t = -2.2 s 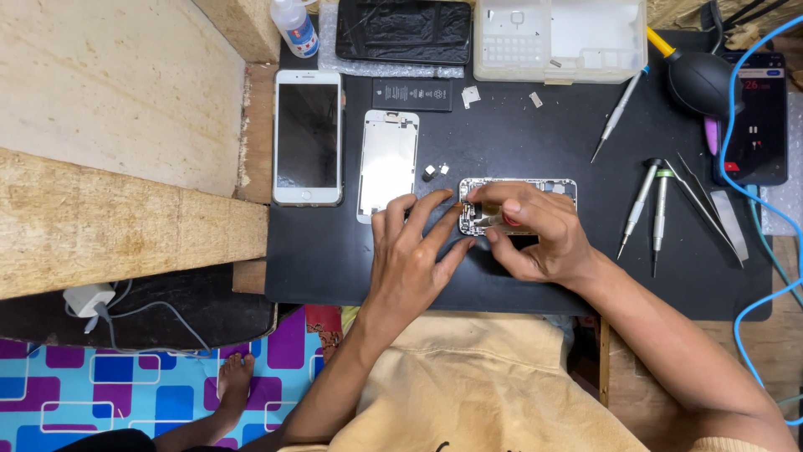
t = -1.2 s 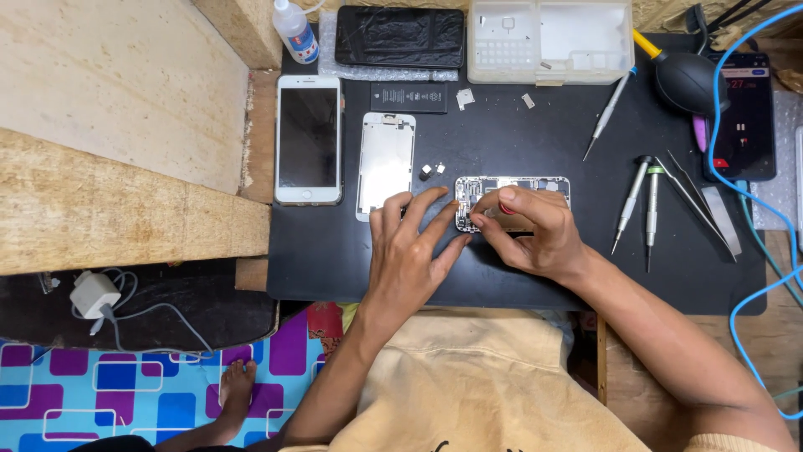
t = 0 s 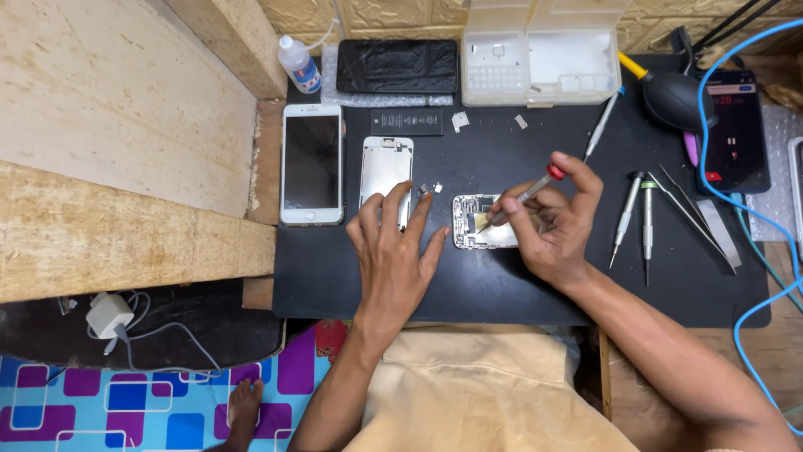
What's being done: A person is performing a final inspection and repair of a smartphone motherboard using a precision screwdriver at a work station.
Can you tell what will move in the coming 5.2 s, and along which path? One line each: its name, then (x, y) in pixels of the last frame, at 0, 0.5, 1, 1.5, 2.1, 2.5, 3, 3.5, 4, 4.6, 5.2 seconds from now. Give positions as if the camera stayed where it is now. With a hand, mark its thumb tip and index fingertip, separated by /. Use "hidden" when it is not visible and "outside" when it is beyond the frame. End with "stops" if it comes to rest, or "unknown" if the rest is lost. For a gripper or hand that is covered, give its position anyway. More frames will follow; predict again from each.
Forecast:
red-capped precision screwdriver: (521, 200) (525, 174) (473, 133) (487, 108) (475, 116) (490, 112) (488, 119) (491, 124) (477, 144) (491, 130) (491, 128)
left hand: (449, 230)/(432, 202) (456, 228)/(437, 205) (453, 231)/(436, 200) (472, 259)/(451, 222) (469, 257)/(451, 224) stops
right hand: (510, 203)/(560, 155) (516, 177)/(566, 118) (472, 150)/(468, 114) (481, 117)/(501, 92) (467, 124)/(503, 73) (478, 117)/(523, 59) (481, 120)/(513, 66) (484, 127)/(514, 70) (472, 159)/(491, 102) (481, 148)/(512, 82) (480, 145)/(515, 79)

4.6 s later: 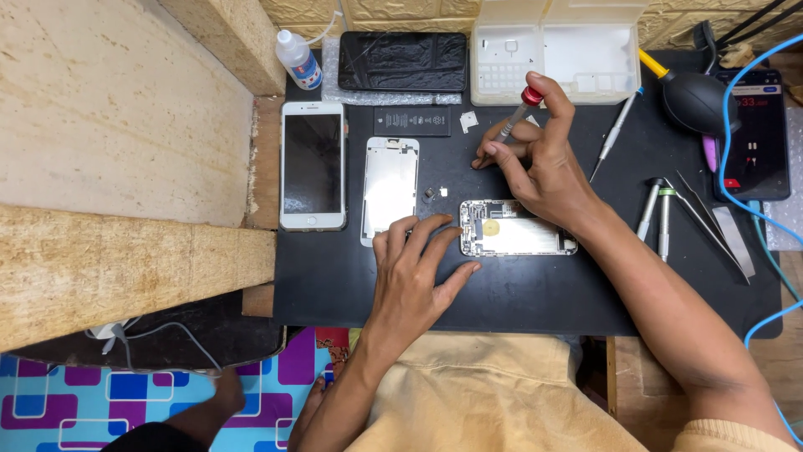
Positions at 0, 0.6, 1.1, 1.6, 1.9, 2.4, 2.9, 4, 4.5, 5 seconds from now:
red-capped precision screwdriver: (507, 129) (507, 127) (507, 127) (508, 129) (506, 129) (511, 125) (514, 119) (517, 118) stops
right hand: (494, 147)/(533, 78) (493, 143)/(537, 75) (493, 144)/(535, 78) (492, 146)/(536, 80) (491, 146)/(534, 80) (493, 142)/(542, 75) (492, 132)/(546, 67) (491, 132)/(554, 67) stops

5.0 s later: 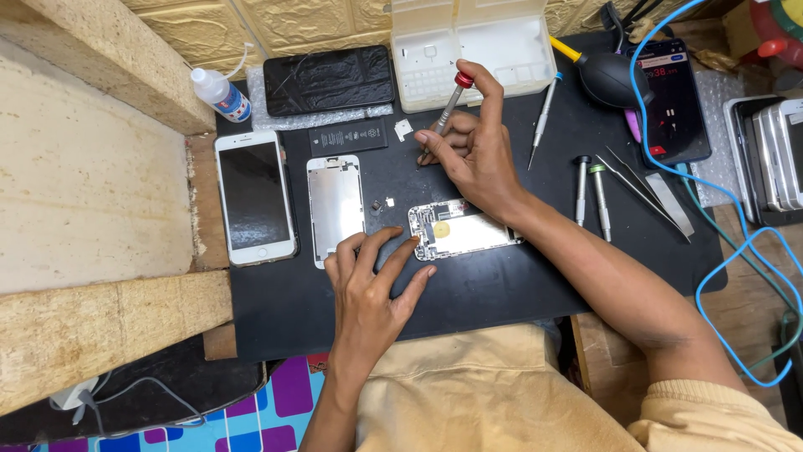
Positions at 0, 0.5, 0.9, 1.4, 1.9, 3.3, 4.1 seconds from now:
red-capped precision screwdriver: (444, 118) (443, 117) (441, 115) (439, 116) (442, 115) (459, 141) (424, 168)
right hand: (423, 136)/(465, 63) (423, 136)/(463, 61) (421, 133)/(461, 62) (421, 134)/(459, 63) (423, 131)/(463, 60) (433, 158)/(463, 113) (398, 174)/(408, 168)

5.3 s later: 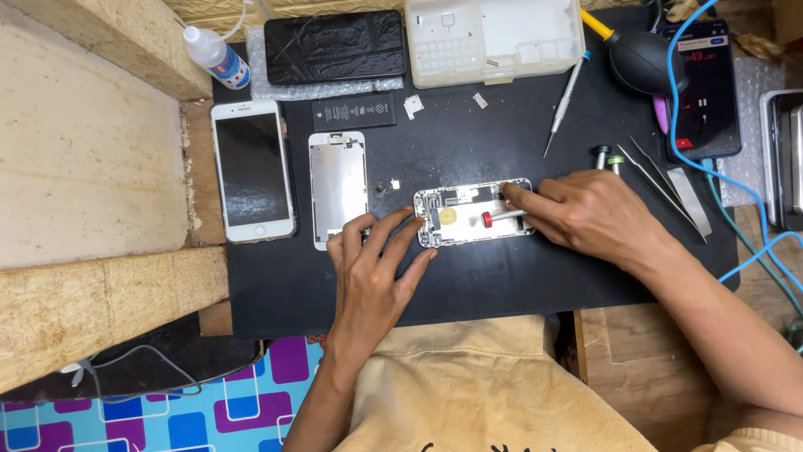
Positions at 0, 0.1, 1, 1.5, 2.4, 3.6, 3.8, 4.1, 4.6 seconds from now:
red-capped precision screwdriver: (517, 215) (517, 211) (501, 75) (580, 100) (652, 195) (640, 205) stops
right hand: (528, 209)/(512, 185) (527, 208)/(513, 186) (490, 95)/(480, 80) (578, 111)/(579, 115) (651, 197)/(665, 178) (464, 251)/(452, 237) (457, 250)/(449, 197) (452, 249)/(449, 197) (468, 245)/(457, 201)

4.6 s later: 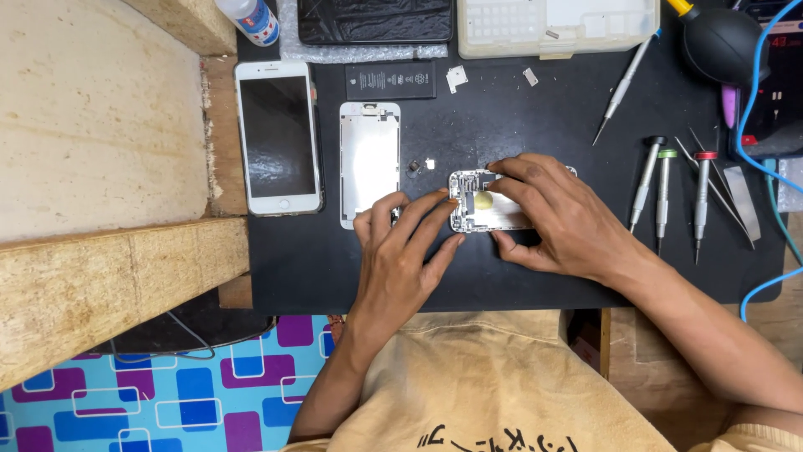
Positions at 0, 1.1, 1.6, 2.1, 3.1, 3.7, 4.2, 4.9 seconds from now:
right hand: (498, 230)/(494, 182) (501, 226)/(494, 221) (485, 228)/(502, 223) (495, 224)/(496, 176) (491, 225)/(494, 185) (476, 227)/(488, 182) (467, 226)/(485, 178) (466, 229)/(480, 181)

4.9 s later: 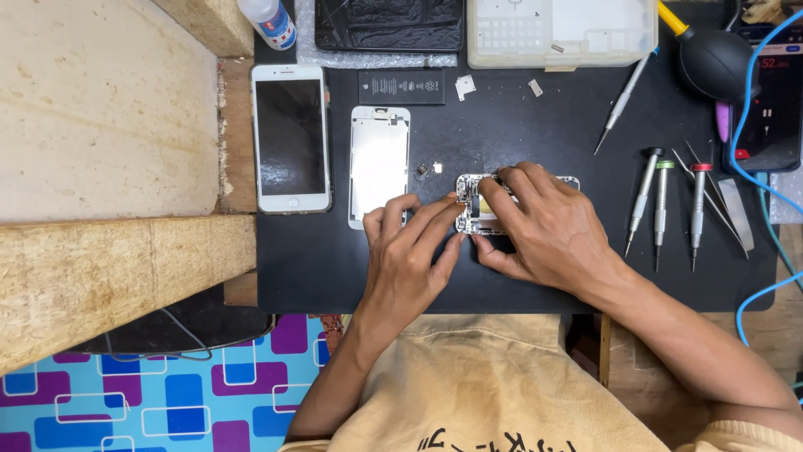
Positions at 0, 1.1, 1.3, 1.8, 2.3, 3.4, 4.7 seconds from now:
left hand: (462, 231)/(466, 204) (464, 230)/(452, 199) (454, 214)/(428, 180) (456, 212)/(426, 176) (455, 213)/(431, 176) stops
right hand: (472, 228)/(487, 182) (495, 203)/(498, 168) (471, 169)/(468, 161) (510, 126)/(505, 117) (533, 104)/(527, 92) (480, 94)/(479, 75) (571, 110)/(567, 98)

